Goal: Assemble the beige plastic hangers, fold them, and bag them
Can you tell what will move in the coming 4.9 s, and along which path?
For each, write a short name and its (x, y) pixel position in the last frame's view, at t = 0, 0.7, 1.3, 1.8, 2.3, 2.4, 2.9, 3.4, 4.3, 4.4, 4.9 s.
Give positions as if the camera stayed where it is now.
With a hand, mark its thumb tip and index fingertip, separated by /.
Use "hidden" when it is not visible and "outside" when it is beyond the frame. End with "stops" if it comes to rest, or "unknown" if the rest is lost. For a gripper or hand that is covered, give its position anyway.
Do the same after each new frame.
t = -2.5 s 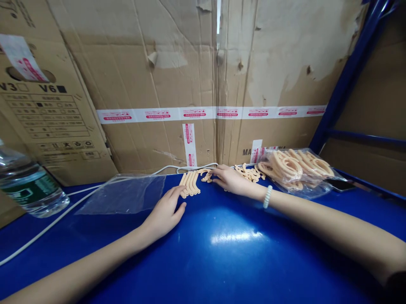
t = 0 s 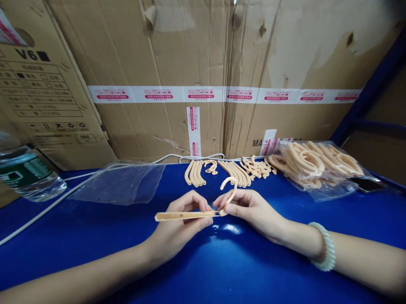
beige plastic hanger arm: (184, 216) (185, 227) (186, 219) (195, 198) (187, 195) (188, 197) (185, 199) (185, 202) (188, 218) stops
beige plastic hanger hook: (231, 186) (225, 187) (224, 189) (224, 189) (211, 183) (216, 183) (218, 181) (226, 188) (213, 209) (209, 212) (207, 218)
beige plastic hanger arm: (229, 171) (229, 171) (229, 171) (229, 171) (229, 171) (230, 171) (247, 164) (237, 176) (238, 189) (240, 192) (240, 200)
left hand: (214, 217)/(205, 214) (215, 223)/(206, 219) (216, 224)/(199, 225) (219, 218)/(212, 213) (217, 213)/(213, 210) (216, 214)/(214, 210) (218, 212)/(213, 206) (218, 217)/(212, 210) (222, 227)/(218, 225) (221, 229)/(219, 225) (222, 234)/(218, 230)
right hand: (221, 209)/(221, 209) (220, 213)/(222, 214) (213, 220)/(223, 213) (212, 214)/(218, 214) (236, 178)/(230, 174) (235, 183)/(228, 179) (262, 158)/(255, 159) (238, 198)/(236, 180) (228, 216)/(229, 206) (227, 218)/(228, 209) (222, 227)/(223, 220)

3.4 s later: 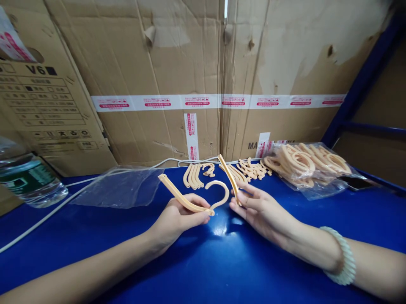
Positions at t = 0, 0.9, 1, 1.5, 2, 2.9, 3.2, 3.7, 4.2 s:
beige plastic hanger arm: (181, 198) (185, 211) (183, 211) (184, 213) (185, 204) (194, 210) (199, 203) (199, 198) (199, 197)
beige plastic hanger hook: (221, 188) (209, 209) (205, 212) (204, 217) (209, 199) (216, 189) (214, 183) (213, 180) (213, 179)
beige plastic hanger arm: (230, 177) (230, 188) (232, 191) (232, 199) (235, 200) (238, 205) (237, 197) (237, 194) (237, 192)
left hand: (214, 216)/(209, 210) (217, 226)/(215, 224) (217, 227)/(215, 224) (218, 232)/(214, 229) (216, 224)/(211, 223) (187, 198)/(188, 193) (199, 217)/(204, 211) (198, 213)/(201, 205) (199, 212)/(202, 202)
right hand: (232, 198)/(231, 181) (223, 214)/(225, 206) (221, 216)/(224, 209) (217, 225)/(219, 218) (212, 227)/(219, 220) (251, 206)/(247, 200) (250, 195)/(251, 196) (250, 191)/(249, 191) (250, 189)/(251, 191)

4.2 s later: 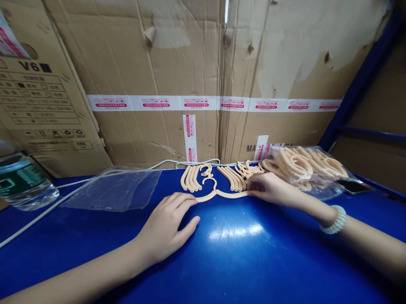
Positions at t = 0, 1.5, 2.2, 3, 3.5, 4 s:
beige plastic hanger arm: (183, 178) (183, 178) (183, 177) (183, 176) (202, 186) (180, 200)
beige plastic hanger hook: (206, 167) (206, 167) (206, 167) (210, 165) (223, 182) (239, 190)
left hand: (197, 216)/(201, 205) (195, 217)/(198, 207) (169, 192)/(186, 187) (175, 184)/(183, 186) (198, 205)/(199, 198) (207, 218)/(197, 212)
right hand: (249, 192)/(250, 194) (250, 193)/(249, 194) (232, 179)/(229, 179) (221, 157)/(220, 162) (233, 190)/(231, 190) (222, 210)/(224, 207)

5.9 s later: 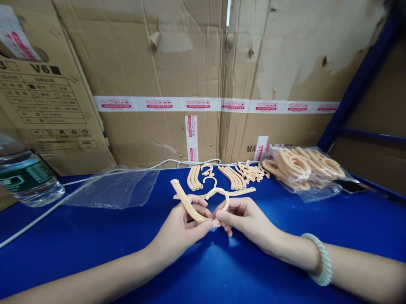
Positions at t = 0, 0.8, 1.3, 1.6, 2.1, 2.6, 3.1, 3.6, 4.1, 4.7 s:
beige plastic hanger arm: (189, 207) (184, 206) (185, 205) (184, 204) (184, 206) (184, 209) (184, 206) (180, 201) (191, 209) (197, 207)
beige plastic hanger hook: (221, 194) (220, 195) (216, 194) (215, 194) (210, 197) (201, 212) (204, 202) (211, 186) (217, 184) (217, 184)
beige plastic hanger arm: (229, 176) (228, 176) (228, 176) (228, 173) (219, 179) (232, 193) (233, 200) (236, 199) (235, 209) (236, 200)
left hand: (216, 223)/(205, 206) (215, 223)/(214, 217) (216, 223)/(213, 218) (215, 224)/(213, 220) (216, 225)/(211, 220) (216, 231)/(212, 225) (216, 228)/(207, 224) (211, 216)/(204, 212) (179, 189)/(168, 183) (200, 216)/(203, 200)
right hand: (213, 215)/(217, 223) (232, 186)/(228, 190) (231, 184)/(229, 188) (237, 167)/(232, 170) (231, 196)/(233, 174) (220, 222)/(221, 208) (216, 229)/(220, 216) (226, 216)/(228, 205) (249, 204)/(249, 204) (247, 197)/(244, 193)

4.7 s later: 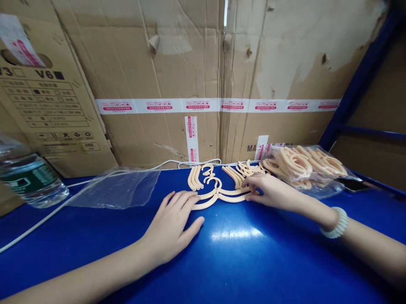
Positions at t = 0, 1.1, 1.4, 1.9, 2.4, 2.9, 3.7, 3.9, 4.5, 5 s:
left hand: (200, 216)/(203, 200) (189, 199)/(192, 196) (190, 201)/(192, 200) (187, 201)/(192, 200) (187, 200)/(192, 200) (187, 200)/(190, 198) (188, 200)/(190, 199) (189, 200)/(190, 199) (179, 193)/(189, 191) (177, 188)/(192, 185)
right hand: (247, 197)/(245, 192) (248, 194)/(246, 188) (250, 192)/(248, 189) (250, 192)/(248, 189) (251, 193)/(247, 189) (252, 195)/(252, 191) (253, 195)/(256, 193) (253, 195)/(256, 193) (259, 195)/(257, 194) (239, 176)/(233, 176)

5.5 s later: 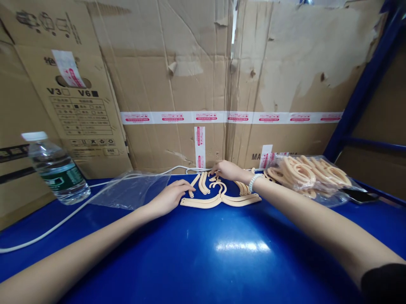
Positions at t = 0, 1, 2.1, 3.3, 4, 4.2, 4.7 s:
beige plastic hanger arm: (193, 183) (208, 200) (196, 219) (203, 208) (197, 203) (194, 201) (193, 202)
beige plastic hanger hook: (214, 173) (233, 192) (233, 195) (227, 198) (214, 193) (220, 191) (221, 194)
beige plastic hanger arm: (238, 182) (238, 182) (238, 182) (238, 182) (236, 180) (235, 179) (228, 190)
left hand: (183, 191)/(196, 193) (216, 214)/(207, 187) (218, 224)/(209, 229) (225, 230)/(214, 219) (223, 220)/(214, 219) stops
right hand: (211, 176)/(208, 171) (243, 193)/(233, 194) (226, 218)/(225, 221) (221, 224)/(221, 223) (237, 191)/(237, 193) (240, 175)/(236, 177) (241, 189)/(237, 189)

